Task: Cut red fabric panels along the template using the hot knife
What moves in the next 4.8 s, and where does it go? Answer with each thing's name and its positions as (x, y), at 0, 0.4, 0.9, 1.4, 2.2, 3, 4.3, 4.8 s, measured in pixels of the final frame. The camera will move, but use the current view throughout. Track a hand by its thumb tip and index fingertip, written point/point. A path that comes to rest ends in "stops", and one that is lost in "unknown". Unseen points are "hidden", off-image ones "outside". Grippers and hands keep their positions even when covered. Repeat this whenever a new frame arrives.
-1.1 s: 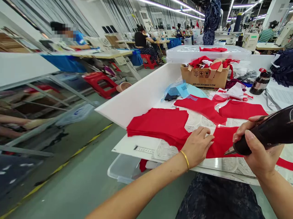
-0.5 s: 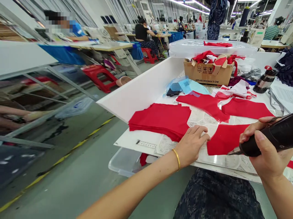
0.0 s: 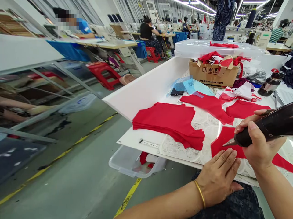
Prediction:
black handheld hot knife: (266, 128) (253, 124) (251, 127) (252, 139) (268, 99) (265, 106) (281, 100) (284, 104)
left hand: (247, 191)/(239, 160) (250, 199)/(238, 164) (252, 195)/(241, 168) (256, 197)/(244, 168) (254, 178)/(240, 148) (256, 181)/(240, 149) (255, 176)/(238, 147) (255, 176)/(237, 147)
right hand: (247, 119)/(256, 114) (227, 122)/(237, 116) (227, 125)/(236, 120) (229, 135)/(238, 129) (240, 102)/(245, 99) (236, 108)/(241, 107) (252, 101)/(258, 98) (255, 102)/(262, 100)

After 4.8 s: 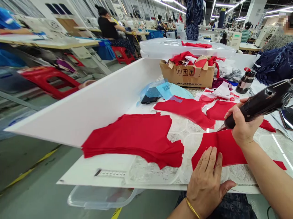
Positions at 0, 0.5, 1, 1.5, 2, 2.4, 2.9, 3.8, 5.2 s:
black handheld hot knife: (257, 106) (263, 103) (277, 102) (286, 105) (261, 146) (254, 143) (276, 143) outside outside
left hand: (239, 186)/(221, 153) (237, 183)/(220, 154) (237, 184)/(221, 154) (211, 176)/(215, 159) (189, 176)/(206, 161) (189, 176)/(204, 162) (209, 160)/(224, 155) (217, 154)/(231, 150) (231, 155)/(250, 153)
right hand: (231, 105)/(237, 102) (238, 103)/(245, 103) (250, 101)/(258, 100) (258, 103)/(267, 102) (224, 147)/(233, 137) (216, 148)/(225, 139) (241, 142)/(250, 133) (258, 137)/(266, 133) (283, 138)/outside

